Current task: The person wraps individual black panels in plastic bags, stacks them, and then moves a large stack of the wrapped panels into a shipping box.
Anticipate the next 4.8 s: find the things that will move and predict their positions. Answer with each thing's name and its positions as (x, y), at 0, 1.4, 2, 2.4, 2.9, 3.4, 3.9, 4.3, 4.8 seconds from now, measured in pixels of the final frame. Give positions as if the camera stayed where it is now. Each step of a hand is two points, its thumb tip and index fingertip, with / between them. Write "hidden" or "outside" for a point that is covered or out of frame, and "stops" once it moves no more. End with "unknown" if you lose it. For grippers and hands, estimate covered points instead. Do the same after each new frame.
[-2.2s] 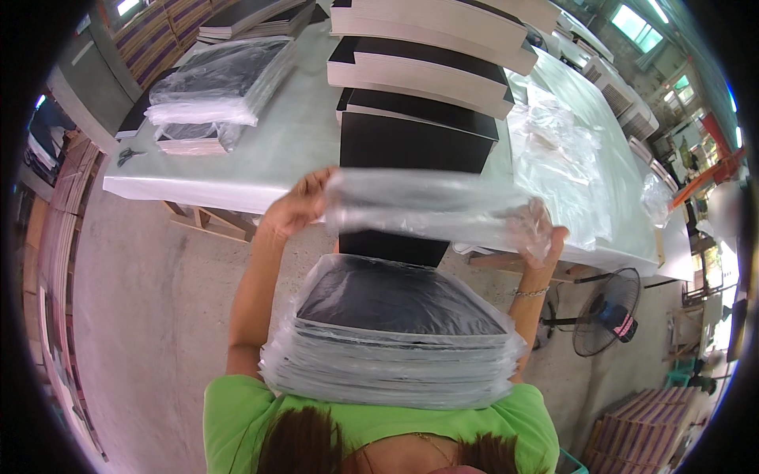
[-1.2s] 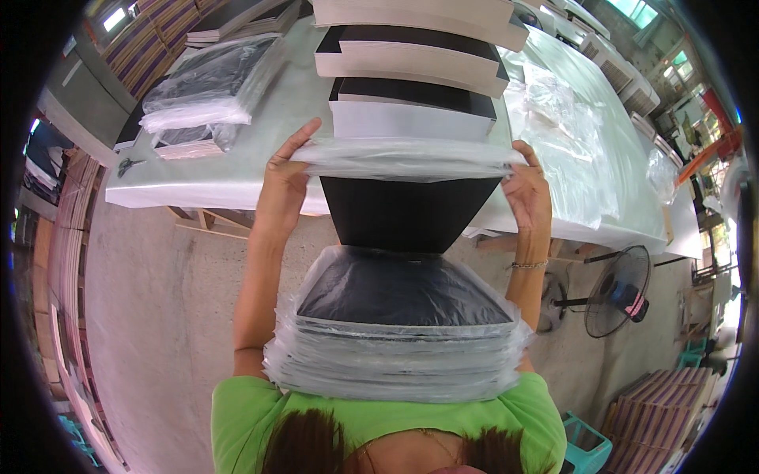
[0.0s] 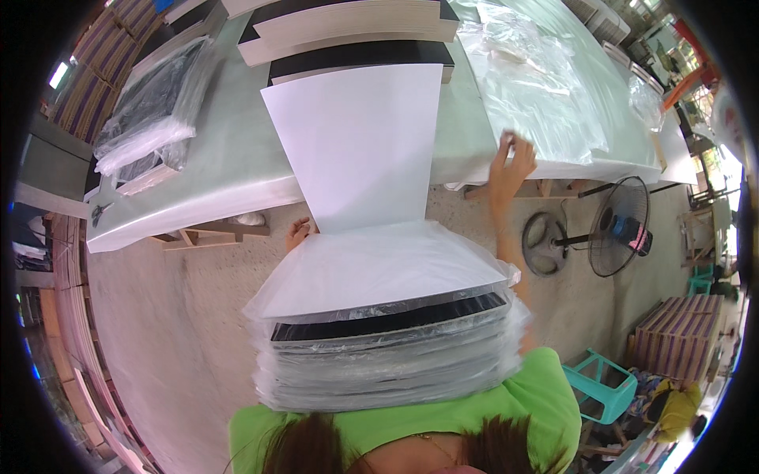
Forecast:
clear plastic bag: (385, 270) (346, 292) stops
black panel with white back: (382, 273) (347, 294) stops
clear plastic bag: (534, 95) (468, 180) (409, 170) (415, 173) (404, 190) (386, 198) (355, 191) (359, 204) (366, 214)
left hand: (307, 222)/(308, 218) (378, 184)/(389, 153) (300, 168)/(313, 168) (314, 185)/(328, 183) (340, 175)/(350, 184) (343, 180)/(350, 183) (312, 215)/(302, 204) (319, 211)/(321, 212) (336, 205)/(339, 214)
right hand: (499, 140)/(502, 137) (486, 67)/(479, 69) (469, 73)/(472, 86) (495, 83)/(493, 93) (433, 132)/(431, 114) (373, 194)/(360, 162) (387, 185)/(372, 169) (379, 188)/(369, 174) (353, 214)/(338, 197)

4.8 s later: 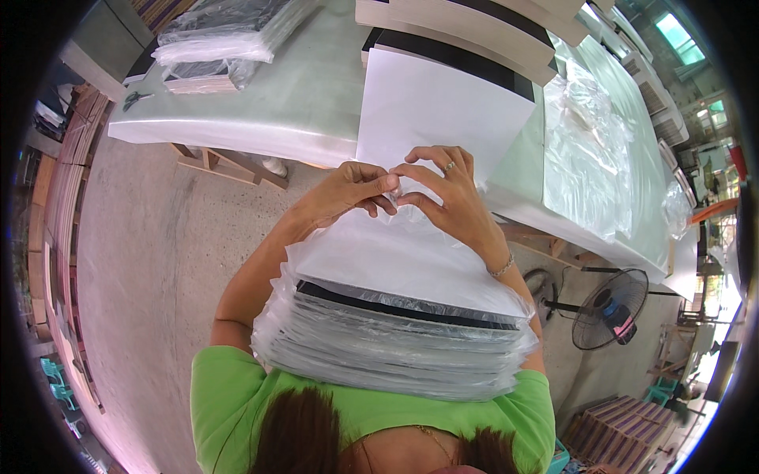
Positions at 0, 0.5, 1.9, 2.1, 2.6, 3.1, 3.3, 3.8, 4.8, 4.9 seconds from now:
clear plastic bag: (409, 204) (413, 209) (420, 212) (422, 212) (425, 216) (426, 210) (430, 211) (445, 173) (435, 190) (421, 190)
left hand: (398, 184)/(393, 193) (405, 191)/(398, 193) (406, 176)/(424, 193) (403, 171)/(419, 194) (411, 174)/(415, 194) (400, 168)/(412, 189) (389, 163)/(398, 182) (430, 171)/(430, 156) (370, 108)/(390, 120) (357, 99)/(375, 115)
right hand: (408, 199)/(403, 177) (417, 190)/(413, 184) (413, 196)/(421, 180) (416, 194)/(422, 181) (422, 192)/(432, 184) (434, 183)/(442, 175) (469, 177)/(467, 173) (467, 136)/(468, 135) (496, 179)/(476, 158) (492, 189)/(463, 176)

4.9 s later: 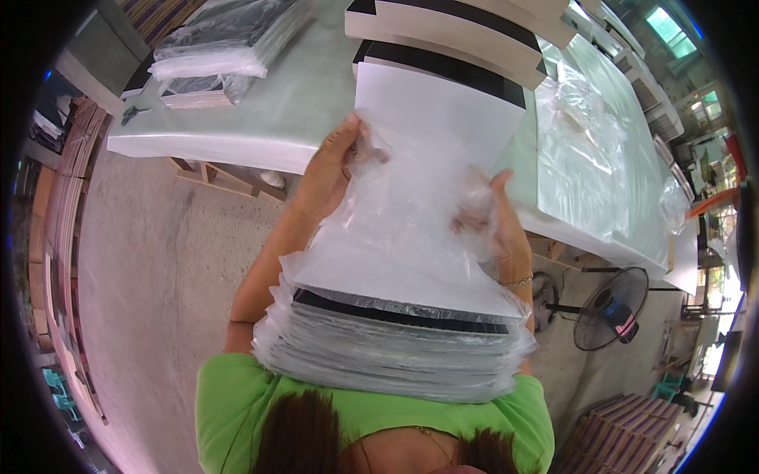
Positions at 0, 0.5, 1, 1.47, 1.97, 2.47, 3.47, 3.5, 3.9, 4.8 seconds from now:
clear plastic bag: (415, 199) (400, 194) (454, 185) (440, 110) (450, 98) (390, 219) (363, 235) (365, 236) hidden hidden
black panel with white back: (429, 140) (429, 140) (429, 140) (429, 140) (476, 160) (404, 260) (368, 246) (371, 246) hidden hidden
stack of plastic-wrapped black panels: (395, 344) (395, 344) (395, 344) (395, 344) (395, 344) (395, 344) (395, 344) (395, 344) (429, 302) (460, 201)
left hand: (351, 111)/(370, 127) (317, 136)/(350, 152) (343, 167)/(371, 138) (337, 97)/(350, 78) (334, 83)/(355, 54) (312, 169)/(327, 166) (283, 215)/(287, 204) (284, 214)/(288, 203) (308, 204)/(309, 191) (318, 193)/(313, 173)
right hand: (485, 196)/(457, 184) (507, 184)/(478, 178) (573, 187)/(549, 162) (519, 145)/(524, 127) (529, 126)/(528, 104) (476, 213)/(472, 198) (448, 249)/(454, 228) (450, 254)/(456, 232) (443, 308)/(460, 266) (433, 241)/(470, 202)

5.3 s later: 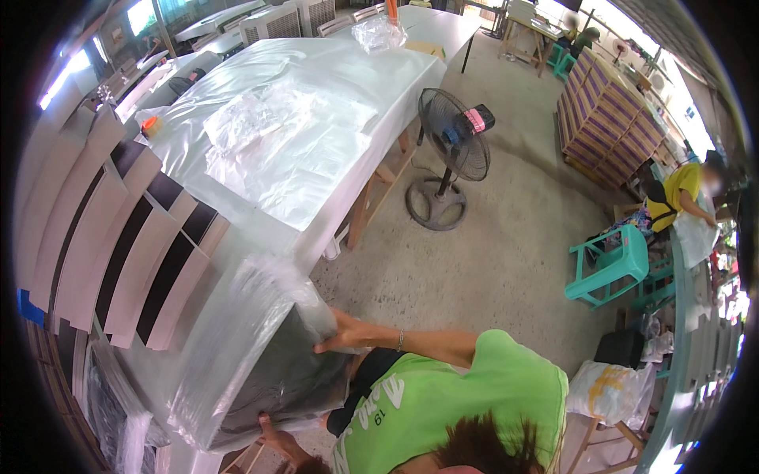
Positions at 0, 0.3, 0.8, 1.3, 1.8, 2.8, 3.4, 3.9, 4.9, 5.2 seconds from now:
stack of plastic-wrapped black panels: (263, 358) (223, 372) (116, 356) (115, 335) (126, 288) (127, 277) (132, 274) (129, 280) stops
left hand: (263, 414)/(244, 411) (237, 433)/(226, 422) (107, 347)/(89, 341) (85, 330)/(80, 318) (123, 347)/(120, 338) (161, 349)/(149, 344) (178, 355)/(168, 353) (191, 356)/(176, 354) (96, 333)/(99, 322) (97, 333)/(97, 326)
right hand: (316, 352)/(302, 303) (300, 354)/(286, 307) (167, 246)/(165, 212) (153, 224)/(163, 191) (170, 251)/(171, 225) (191, 281)/(187, 230) (215, 291)/(211, 245) unknown

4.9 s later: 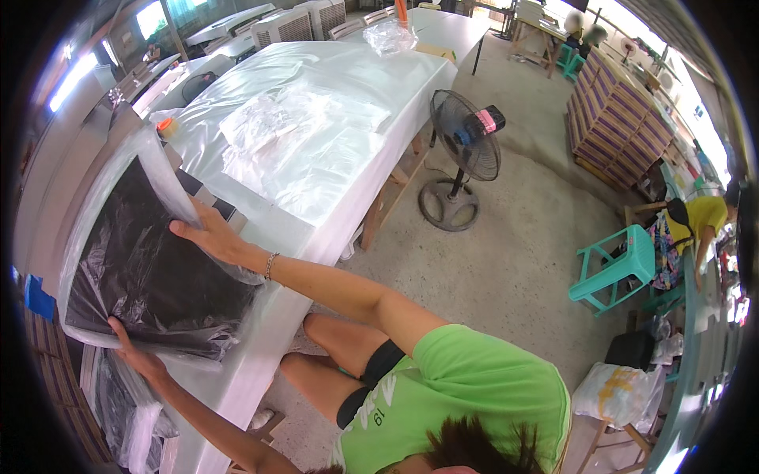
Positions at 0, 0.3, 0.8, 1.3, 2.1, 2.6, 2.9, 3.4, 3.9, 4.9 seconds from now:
stack of plastic-wrapped black panels: (152, 261) (149, 262) (146, 263) (151, 259) (147, 267) (159, 268) (160, 267) (146, 271) (156, 238) (159, 264)
left hand: (111, 318)/(114, 309) (112, 319)/(112, 314) (100, 325)/(94, 322) (81, 321)/(82, 310) (62, 319)/(58, 305) (57, 280)/(62, 262) (61, 276)/(60, 262) (128, 309)/(99, 322) (166, 315)/(149, 316) (168, 330)/(165, 329)
right hand: (173, 227)/(174, 194) (175, 229)/(175, 199) (165, 213)/(168, 184) (157, 192)/(160, 181) (108, 185)/(116, 142) (79, 245)/(96, 229) (105, 229)/(106, 202) (133, 174)/(123, 138) (225, 238)/(228, 203) (222, 260)/(227, 230)

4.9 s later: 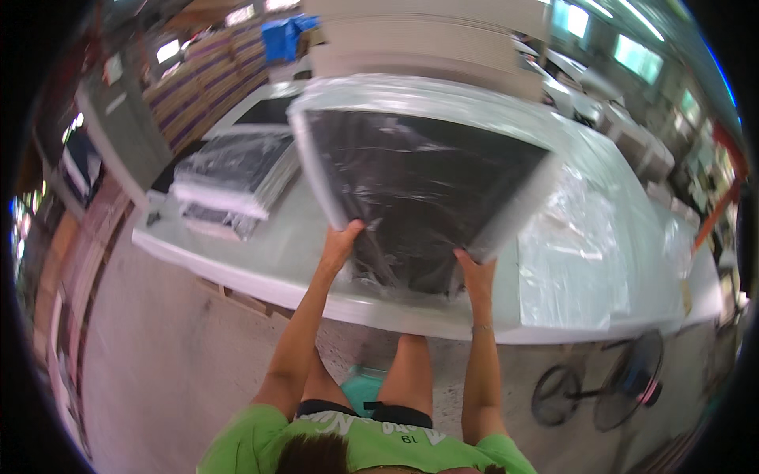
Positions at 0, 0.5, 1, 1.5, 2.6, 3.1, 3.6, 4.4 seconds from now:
stack of plastic-wrapped black panels: (421, 184) (419, 191) (260, 158) (235, 134) (238, 156) (236, 159) (243, 159) (251, 170)
left hand: (365, 219)/(359, 209) (318, 244)/(325, 216) (203, 188)/(218, 200) (210, 117)/(224, 137) (216, 136)/(217, 156) (216, 145)/(206, 163) (210, 149)/(208, 161) (208, 169)/(216, 172)
right hand: (458, 250)/(482, 238) (450, 285)/(476, 279) (291, 210)/(334, 206) (258, 125)/(267, 135) (256, 145)/(272, 164) (255, 146)/(273, 168) (253, 147)/(274, 173) (300, 159)/(309, 163)

